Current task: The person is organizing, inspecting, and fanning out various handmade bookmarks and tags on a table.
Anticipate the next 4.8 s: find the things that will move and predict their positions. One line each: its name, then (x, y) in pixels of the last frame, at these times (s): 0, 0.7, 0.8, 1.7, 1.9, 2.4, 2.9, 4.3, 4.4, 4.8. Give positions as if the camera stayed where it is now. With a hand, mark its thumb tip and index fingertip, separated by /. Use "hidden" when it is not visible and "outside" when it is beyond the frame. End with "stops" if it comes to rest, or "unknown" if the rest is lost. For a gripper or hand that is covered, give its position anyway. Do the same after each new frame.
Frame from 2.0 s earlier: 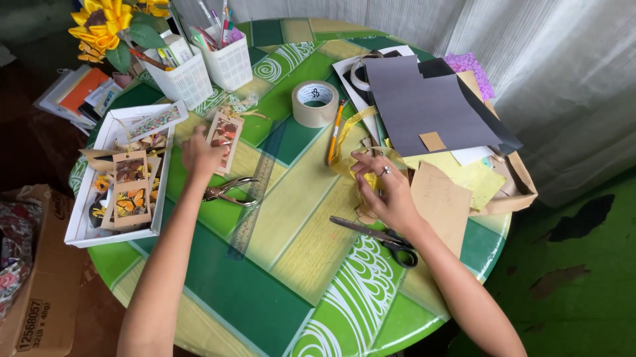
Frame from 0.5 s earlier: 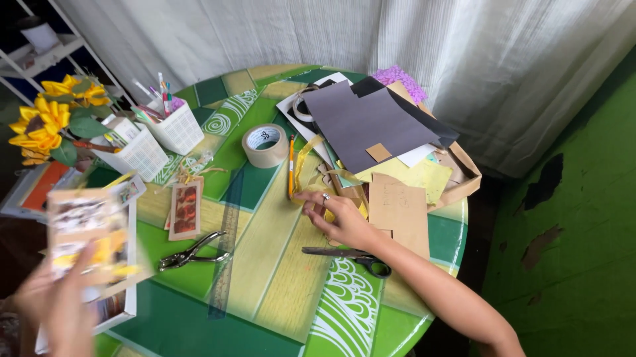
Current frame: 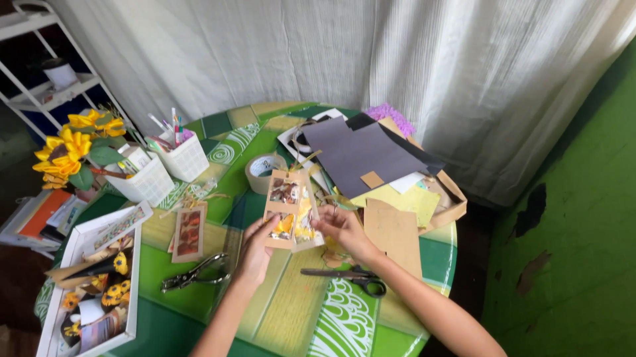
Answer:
two-window kraft butterfly bookmark: (282, 209) (269, 204) (267, 204) (251, 198) (257, 198) (264, 200) (264, 198) (270, 204) (270, 205) (274, 201)
long-window bookmark with yellow petals and butterfly: (307, 213) (308, 197) stops
left hand: (278, 216)/(279, 213) (263, 218)/(266, 209) (259, 217)/(263, 209) (239, 216)/(248, 203) (245, 219)/(253, 208) (251, 225)/(259, 215) (255, 225)/(255, 207) (260, 224)/(260, 205) (260, 224)/(260, 206) (266, 225)/(263, 203)
right hand: (313, 224)/(307, 217) (316, 215)/(314, 206) (316, 214)/(314, 205) (317, 212)/(315, 202) (317, 212)/(315, 202) (318, 213)/(316, 202) (318, 213)/(315, 203) (319, 215)/(319, 195) stops

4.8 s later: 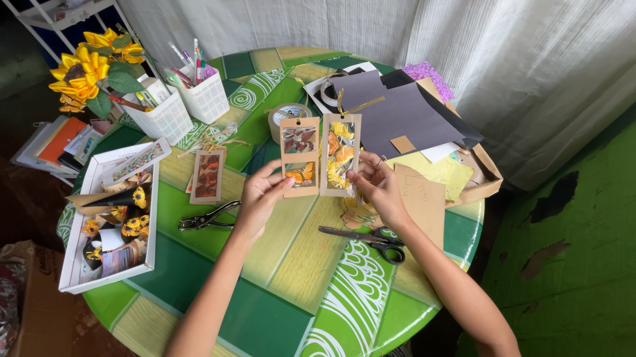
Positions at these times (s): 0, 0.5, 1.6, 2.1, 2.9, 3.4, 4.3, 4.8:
two-window kraft butterfly bookmark: (300, 157) (323, 169) (343, 183) (342, 182) (332, 190) (332, 207) (337, 166) (325, 193)
long-window bookmark with yellow petals and butterfly: (341, 155) (350, 144) (348, 132) (347, 130) (362, 135) (317, 253) (298, 275) (298, 275)
left hand: (292, 180)/(291, 157) (315, 193)/(300, 149) (327, 209)/(319, 159) (328, 207)/(318, 159) (308, 194)/(324, 189) (316, 227)/(327, 208) (337, 208)/(332, 189) (316, 186)/(322, 186)
right hand: (348, 177)/(352, 153) (353, 172)/(346, 164) (353, 174)/(350, 179) (351, 175)/(348, 178) (364, 166)/(355, 159) (343, 229)/(327, 228) (353, 170)/(347, 191) (345, 185)/(338, 193)

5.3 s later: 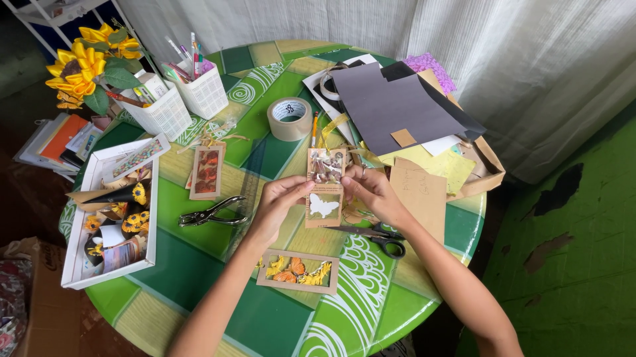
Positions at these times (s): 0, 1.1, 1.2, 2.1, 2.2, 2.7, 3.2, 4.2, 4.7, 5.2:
two-window kraft butterfly bookmark: (324, 187) (324, 208) (325, 207) (334, 191) (338, 184) (345, 178) (346, 176) (348, 174) (320, 151) (326, 151)
left hand: (313, 183)/(319, 180) (312, 179)/(320, 174) (313, 180)/(319, 173) (318, 191)/(323, 187) (323, 196)/(327, 190) (324, 208)/(328, 192) (326, 208)/(330, 194) (326, 207)/(331, 194) (310, 187)/(311, 178) (314, 185)/(315, 176)
right hand: (344, 180)/(339, 190) (338, 185)/(335, 182) (339, 184)/(336, 181) (352, 163)/(345, 164) (358, 157)/(349, 159) (364, 151)/(358, 150) (367, 150)/(360, 148) (371, 146)/(364, 147) (363, 155)/(351, 156) (341, 178)/(335, 175)

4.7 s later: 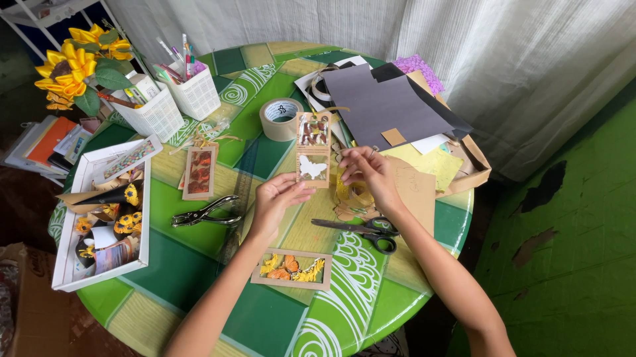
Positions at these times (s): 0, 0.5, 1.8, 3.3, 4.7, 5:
right hand: (354, 153)/(343, 154) (333, 176)/(328, 173) (336, 172)/(332, 169) (337, 170)/(333, 167) (339, 173)/(328, 166) (351, 157)/(345, 147)

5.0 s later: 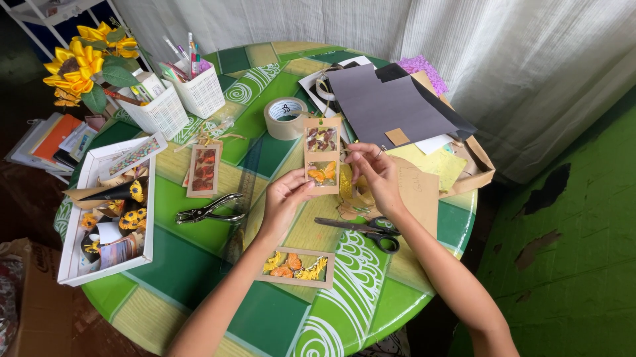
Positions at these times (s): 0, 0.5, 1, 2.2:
two-window kraft butterfly bookmark: (322, 157) (333, 171) (228, 141) (195, 159)
left hand: (313, 183)/(314, 168) (320, 186)/(322, 176) (218, 159)/(216, 149) (207, 175)/(179, 159)
right hand: (355, 156)/(349, 146) (347, 163)/(343, 161) (368, 145)/(355, 148) (363, 147)/(350, 148)

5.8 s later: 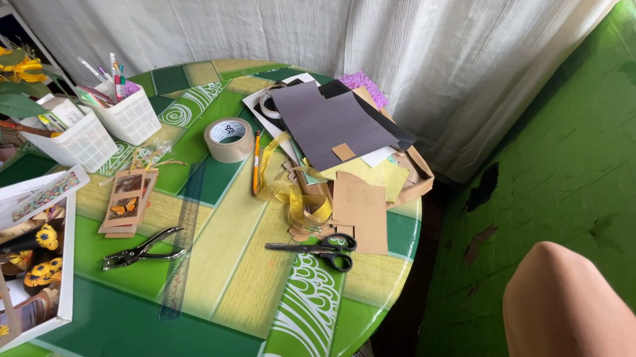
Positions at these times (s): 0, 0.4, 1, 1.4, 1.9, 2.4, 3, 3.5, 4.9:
yellow ribbon: (295, 194) (295, 194) (295, 194) (261, 168) (224, 186) stops
black scissors: (317, 250) (317, 250) (317, 250) (317, 250) (317, 250) (309, 287) (248, 259) (243, 264) (243, 264)
notched kraft paper sheet: (360, 215) (360, 215) (360, 215) (350, 213) (338, 211) (342, 226) (342, 234) (342, 232) (334, 267)
pale yellow paper sheet: (373, 175) (373, 175) (373, 175) (373, 175) (373, 175) (373, 175) (373, 175) (365, 176) (427, 286)
orange pencil: (256, 163) (256, 163) (256, 163) (253, 149) (252, 155) stops
kraft paper scrap with curved edge: hidden hidden hidden (352, 179) (353, 186) (341, 190) (332, 197) (332, 197) (380, 245)

